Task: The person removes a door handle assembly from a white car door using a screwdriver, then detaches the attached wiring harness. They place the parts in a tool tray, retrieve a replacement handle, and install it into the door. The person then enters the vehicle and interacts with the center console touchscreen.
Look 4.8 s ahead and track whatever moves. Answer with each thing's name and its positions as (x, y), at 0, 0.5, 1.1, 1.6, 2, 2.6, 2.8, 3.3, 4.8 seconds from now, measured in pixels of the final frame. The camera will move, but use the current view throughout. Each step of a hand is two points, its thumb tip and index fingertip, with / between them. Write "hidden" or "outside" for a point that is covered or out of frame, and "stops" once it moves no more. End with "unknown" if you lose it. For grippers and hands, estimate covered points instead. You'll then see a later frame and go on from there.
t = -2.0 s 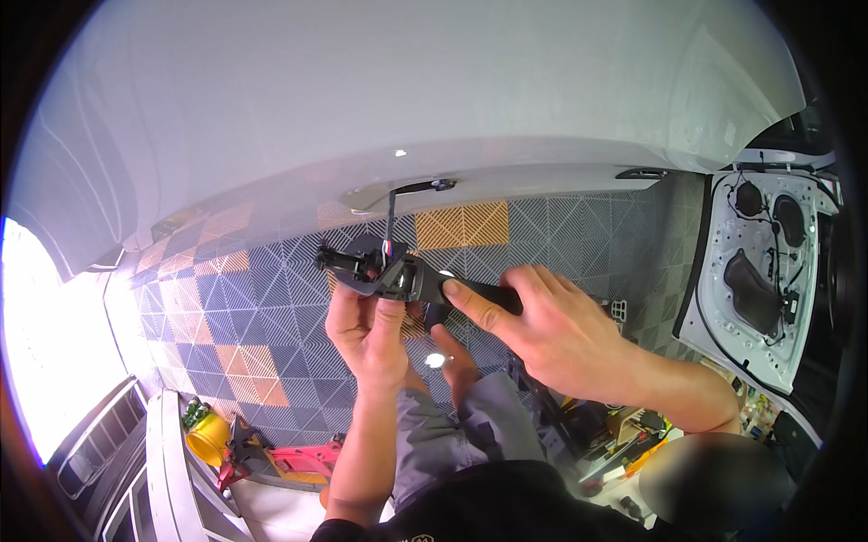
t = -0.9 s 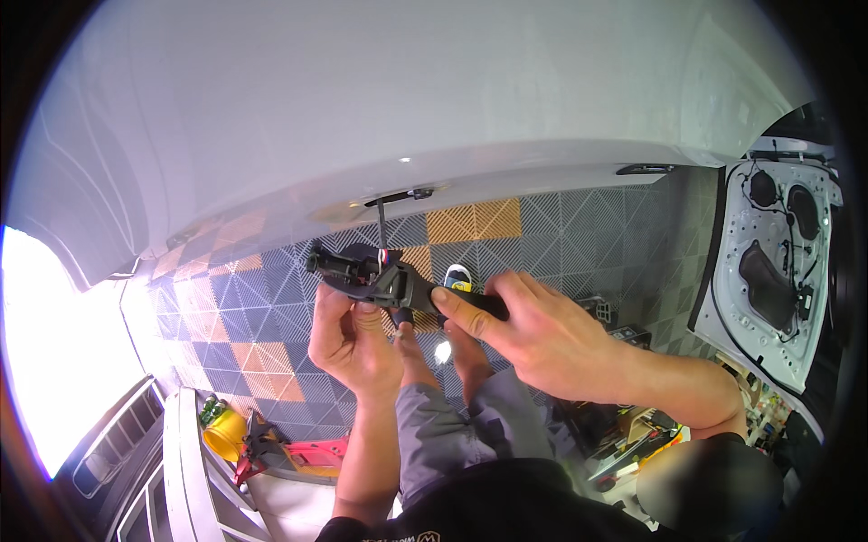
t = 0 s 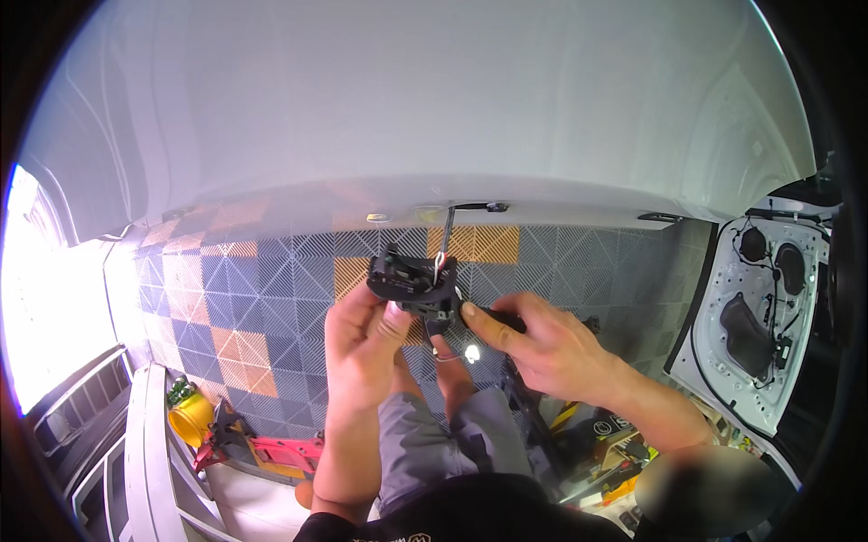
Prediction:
black door handle assembly: (461, 309) (470, 300) (481, 284) (493, 272) (503, 272) (489, 306) (489, 323) (491, 325) (493, 297)
wiring harness with LED light: (448, 233) (448, 233) (448, 233) (448, 233) (448, 233) (468, 344) (463, 376) (468, 388) (475, 220)
left hand: (402, 291)/(411, 282) (412, 309)/(411, 303) (404, 287)/(402, 273) (386, 276)/(402, 264) (389, 252)/(412, 261) (433, 313)/(419, 272) (419, 311)/(408, 280) (458, 306)/(438, 277) (474, 331)/(429, 311)
right hand: (505, 349)/(460, 307) (517, 339)/(468, 296) (537, 315)/(481, 283) (532, 288)/(485, 268) (541, 293)/(494, 269) (559, 325)/(504, 301) (554, 337)/(512, 311) (518, 348)/(486, 309) (510, 352)/(490, 313)

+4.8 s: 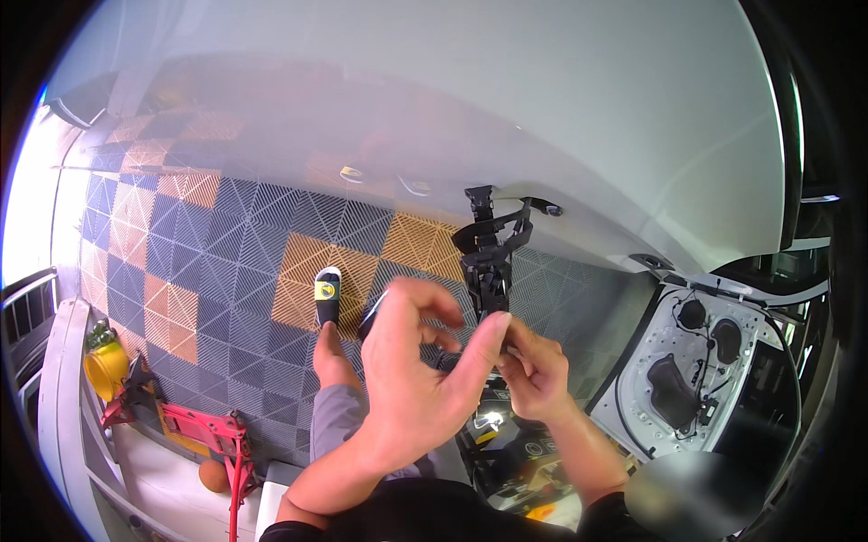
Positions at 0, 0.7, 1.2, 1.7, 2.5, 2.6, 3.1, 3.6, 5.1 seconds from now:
black door handle assembly: (494, 295) (495, 299) (493, 297) (496, 305) (490, 296) (485, 293) (486, 296) (482, 285) (462, 348)
wiring harness with LED light: (525, 217) (528, 214) (522, 217) (523, 218) (523, 222) (520, 220) (522, 213) (525, 246) (576, 250)
left hand: (495, 318)/(454, 291) (489, 324)/(468, 320) (482, 320)/(460, 296) (477, 320)/(458, 311) (483, 296)/(464, 272) (469, 289)/(461, 270) (461, 265)/(481, 247) (483, 265)/(482, 245) (458, 245)/(448, 263)
right hand: (498, 351)/(492, 309) (497, 345)/(496, 309) (494, 348)/(492, 311) (498, 349)/(498, 311) (497, 350)/(493, 312) (500, 360)/(495, 316) (492, 376)/(493, 311) (490, 266)/(497, 257) (556, 255)/(535, 257)

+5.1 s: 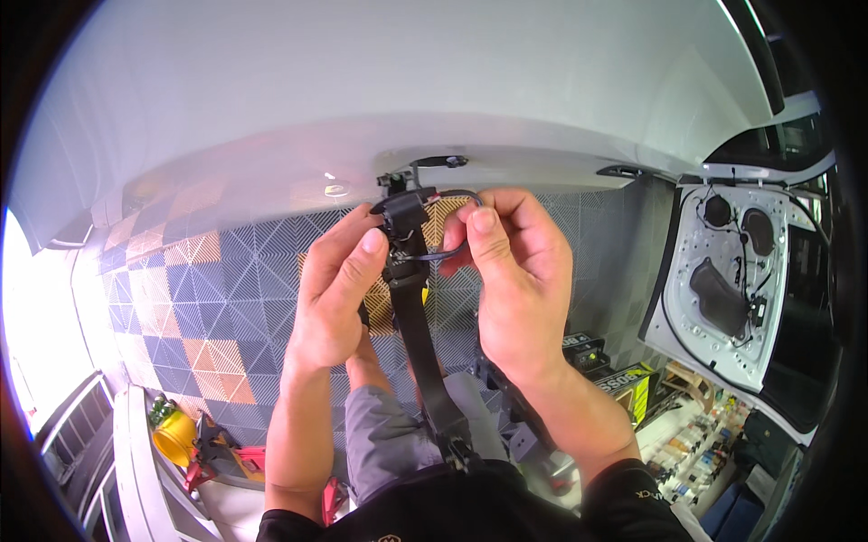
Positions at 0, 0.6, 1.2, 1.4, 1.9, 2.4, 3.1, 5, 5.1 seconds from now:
black door handle assembly: (415, 332) (404, 300) (427, 266) (414, 227) (427, 227) (423, 221) (445, 283) (401, 277) (399, 278)
wiring harness with LED light: (475, 201) (501, 225) (541, 199) (537, 198) (545, 203) (555, 178) (543, 172) (424, 254) (422, 256)
left hand: (379, 234)/(388, 250) (380, 232)/(400, 228) (397, 237)/(408, 223) (405, 238)/(415, 216) (401, 236)/(411, 216) (391, 225)/(393, 202) (386, 223)/(393, 197) (355, 247)/(324, 214) (352, 245)/(325, 209)
right hand: (480, 208)/(464, 216) (483, 254)/(483, 188) (480, 251)/(472, 241) (470, 251)/(467, 235) (457, 250)/(462, 240) (487, 221)/(487, 212) (550, 226)/(539, 226) (411, 322)/(417, 274) (411, 322)/(417, 271)

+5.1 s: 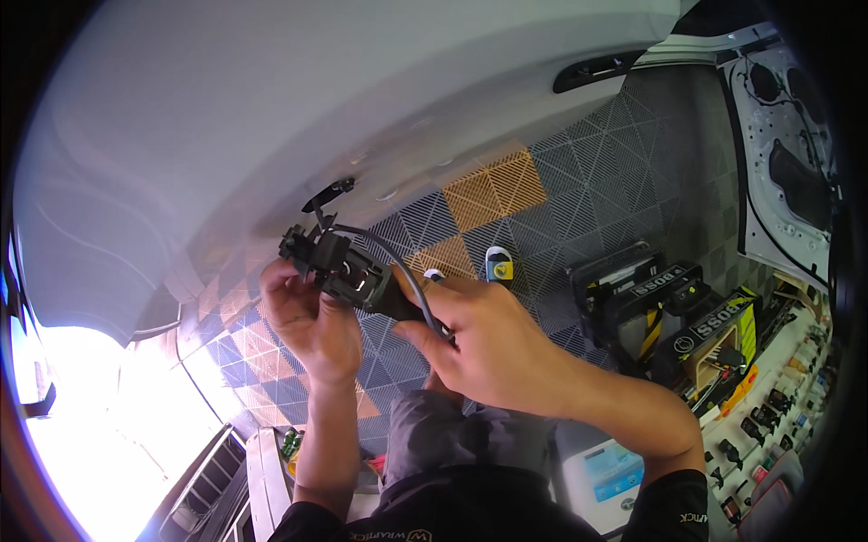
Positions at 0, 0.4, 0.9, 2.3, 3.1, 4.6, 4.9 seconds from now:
black door handle assembly: (387, 294) (377, 281) (393, 263) (373, 405) (375, 427) (643, 419) (685, 415)
wiring harness with LED light: (403, 264) (382, 287) (415, 257) (357, 208) (444, 299) (400, 197) (400, 197)
left hand: (331, 280)/(298, 258) (347, 276)/(342, 255) (326, 269)/(318, 228) (349, 275)/(377, 275) (397, 305)/(406, 301) (742, 319)/(735, 306) (739, 355)/(738, 334)
right hand: (414, 331)/(399, 282) (427, 322)/(391, 251) (431, 303)/(420, 237) (396, 304)/(397, 279) (419, 252)/(418, 239) (612, 414)/(590, 396) (662, 437)/(651, 433)

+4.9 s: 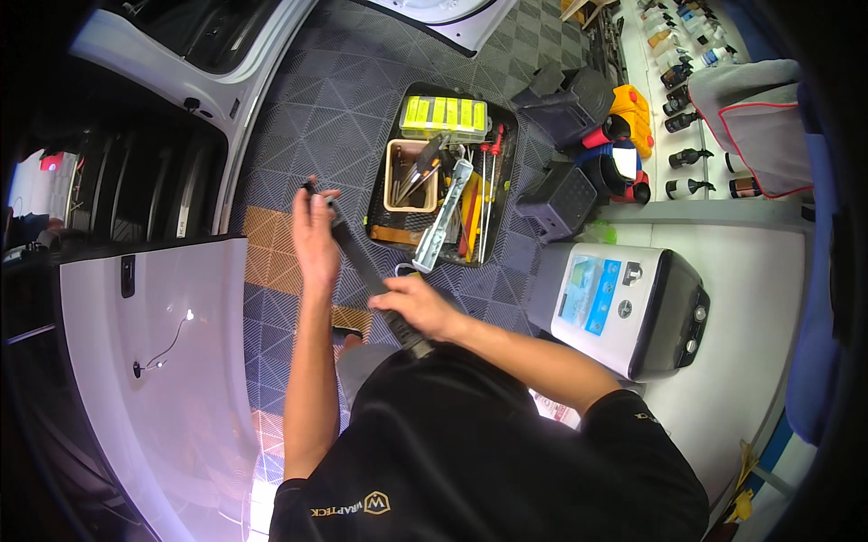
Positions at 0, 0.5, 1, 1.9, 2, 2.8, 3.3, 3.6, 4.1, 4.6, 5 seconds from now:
black door handle assembly: (364, 268) (475, 226) (462, 215) (455, 221) (457, 220) stops
silver door handle cover: (442, 217) (445, 209) (445, 208) stops
left hand: (318, 197)/(321, 182) (423, 249)/(414, 238) (422, 247)/(416, 244) (428, 246)/(412, 227) (430, 252)/(411, 232) (430, 251)/(416, 238) (428, 252)/(415, 240) (423, 249)/(409, 237) (398, 198)/(396, 197) (412, 260)/(410, 252) (408, 249)/(404, 237)
right hand: (375, 299)/(371, 306) (474, 231)/(464, 237) (455, 223)/(449, 235) (463, 242)/(459, 230) (467, 243)/(462, 229) (466, 238)/(461, 226) (458, 232)/(452, 225) (476, 227)/(469, 218) (470, 222)/(468, 208) (462, 239)/(460, 227) (462, 240)/(461, 229)

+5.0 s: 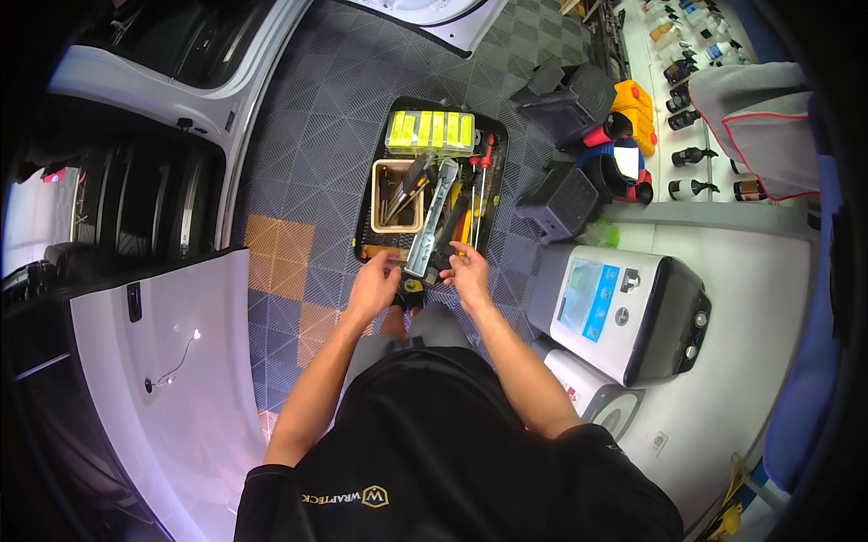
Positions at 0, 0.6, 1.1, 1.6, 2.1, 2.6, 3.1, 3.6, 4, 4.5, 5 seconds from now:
small black plastic part: hidden hidden hidden hidden hidden hidden hidden hidden (357, 244) (457, 249) (486, 284)
left hand: (397, 268)/(393, 255) (391, 279)/(383, 262) (431, 279)/(432, 263) (423, 275)/(420, 264) (410, 259)/(398, 250) (415, 264)/(408, 252) (405, 227)/(407, 218) (397, 221)/(392, 218) (373, 243)/(365, 231) (409, 217)/(397, 202) (384, 190)/(379, 159)
right hand: (452, 256)/(451, 243) (447, 256)/(446, 245) (448, 258)/(444, 249) (447, 256)/(449, 250) (448, 231)/(451, 233) (442, 224)/(456, 226) (451, 240)/(455, 237) (457, 267)/(455, 262) (473, 261)/(467, 257) (450, 231)/(442, 227) (480, 264)/(472, 260)

